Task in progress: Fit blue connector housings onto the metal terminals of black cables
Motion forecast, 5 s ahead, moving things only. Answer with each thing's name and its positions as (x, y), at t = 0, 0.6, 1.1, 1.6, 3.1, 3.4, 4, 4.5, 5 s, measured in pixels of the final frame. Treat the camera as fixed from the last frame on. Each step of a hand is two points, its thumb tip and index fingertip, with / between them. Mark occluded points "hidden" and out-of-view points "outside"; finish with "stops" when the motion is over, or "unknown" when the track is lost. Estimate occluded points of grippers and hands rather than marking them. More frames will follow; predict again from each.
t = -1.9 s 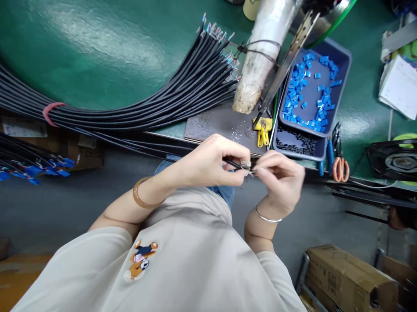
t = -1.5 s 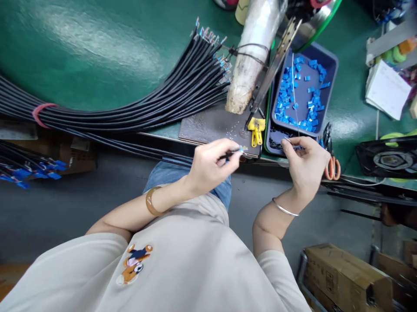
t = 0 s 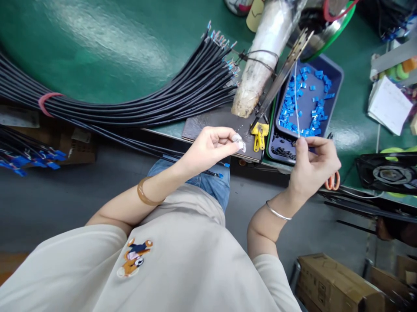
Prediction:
black cable: (229, 143) (229, 147) (229, 150) (228, 152) (227, 142) (229, 142) (231, 144) (230, 150) (228, 152)
blue connector housing: hidden hidden hidden hidden hidden hidden (261, 149) (247, 142) (251, 141)
thin silver solder wire: (296, 104) (271, 125) hidden hidden (308, 91) hidden hidden hidden hidden
right hand: (298, 139)/(296, 143) (262, 149)/(257, 144) (255, 149)/(251, 145) (252, 149)/(251, 145) (298, 112)/(302, 114) unknown

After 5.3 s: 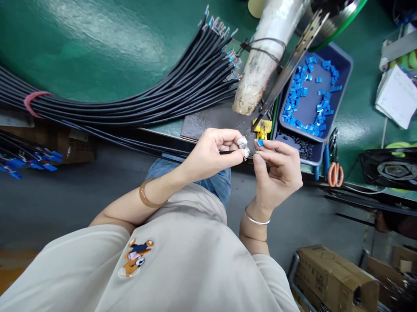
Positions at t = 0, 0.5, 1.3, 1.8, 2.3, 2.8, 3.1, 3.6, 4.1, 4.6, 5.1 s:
black cable: (228, 152) (230, 154) (230, 140) (230, 140) (231, 134) stops
blue connector housing: (261, 143) (249, 141) (251, 138) (254, 134) stops
left hand: (247, 155)/(241, 156) (246, 159)/(242, 160) (246, 142)/(241, 146) (247, 139)/(243, 143) (250, 133)/(245, 136) (247, 136)/(243, 138) stops
right hand: (255, 155)/(257, 153) (251, 156)/(253, 156) (251, 153)/(253, 155) (251, 150)/(252, 153) (255, 145)/(254, 148) (252, 146)/(253, 151) (253, 145)/(252, 146) (252, 145)/(253, 149) (251, 145)/(252, 147) (254, 144)/(254, 142) (252, 144)/(252, 144)

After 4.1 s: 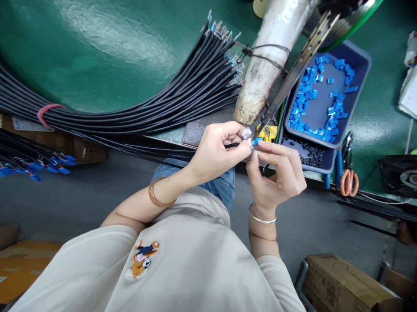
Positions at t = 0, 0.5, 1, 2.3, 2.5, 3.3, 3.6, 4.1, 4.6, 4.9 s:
black cable: (233, 145) (232, 146) (232, 144) (228, 155) (228, 154) (229, 154) (229, 150) (232, 144) stops
blue connector housing: (257, 141) (255, 143) (256, 143) (255, 158) (250, 157) (251, 160) (252, 154) (257, 144) stops
left hand: (247, 145)/(246, 148) (248, 145)/(244, 151) (247, 145)/(247, 149) (248, 158)/(243, 160) (246, 157)/(241, 158) (242, 160)/(242, 165) (243, 154)/(241, 158) (246, 145)/(243, 149) stops
right hand: (253, 154)/(253, 157) (257, 153)/(256, 152) (254, 153)/(254, 153) (266, 151)/(268, 154) (255, 152)/(258, 157) (256, 156)/(259, 159) (278, 156)/(279, 153) (256, 159)/(259, 158) (256, 158)/(259, 160) (256, 157)/(258, 157)

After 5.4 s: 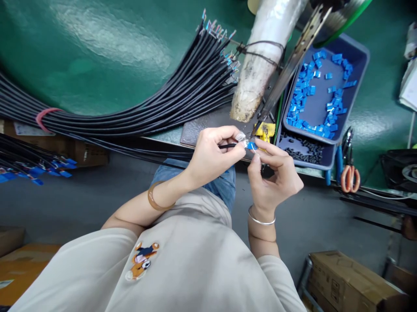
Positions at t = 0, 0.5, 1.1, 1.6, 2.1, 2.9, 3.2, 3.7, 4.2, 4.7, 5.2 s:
black cable: (229, 146) (229, 143) (228, 149) (224, 161) (219, 159) (222, 159) (222, 158) (222, 159) (222, 159) (223, 157) (223, 153)
blue connector housing: (252, 146) (254, 141) (254, 149) (255, 159) (254, 157) (252, 152) stops
left hand: (243, 146)/(241, 149) (246, 142)/(245, 145) (247, 147)/(242, 153) (242, 161)/(237, 169) (238, 163)/(230, 172) (236, 160)/(232, 168) (236, 160)/(232, 168) (238, 162)/(237, 165) (235, 161)/(234, 165) (237, 160)/(237, 162) (240, 154)/(237, 159)
right hand: (253, 158)/(255, 158) (254, 154)/(253, 154) (252, 157)/(254, 157) (260, 152)/(264, 156) (247, 165)/(243, 153) (247, 166)/(243, 151) (246, 165)/(242, 151) (248, 164)/(245, 152) (243, 165)/(239, 153) (244, 161)/(244, 159) (285, 168)/(296, 160)

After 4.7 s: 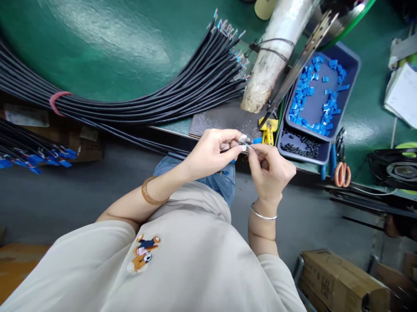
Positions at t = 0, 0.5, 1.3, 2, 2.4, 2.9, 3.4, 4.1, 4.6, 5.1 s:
black cable: (231, 147) (232, 143) (239, 130) (239, 132) (236, 136) (238, 133) (236, 137) (237, 139) (239, 134) (237, 135)
blue connector housing: (257, 140) (257, 141) (263, 130) (262, 132) (260, 132) (262, 130) (259, 134) (261, 139) (262, 130) (261, 131)
left hand: (245, 149)/(245, 153) (249, 144)/(245, 149) (254, 132)/(250, 137) (251, 136)/(249, 140) (253, 134)/(252, 141) (254, 133)/(254, 138) (251, 138)/(248, 142) (256, 144)/(248, 146) (256, 132)/(250, 139) (254, 134)/(249, 141)
right hand: (251, 151)/(250, 150) (291, 155)/(302, 147) (265, 143)/(264, 145) (262, 145)/(263, 146) (260, 144)/(263, 145) (262, 142)/(263, 142) (261, 145)/(263, 144) (269, 147)/(269, 146) (260, 143)/(262, 142) (261, 144)/(260, 145)

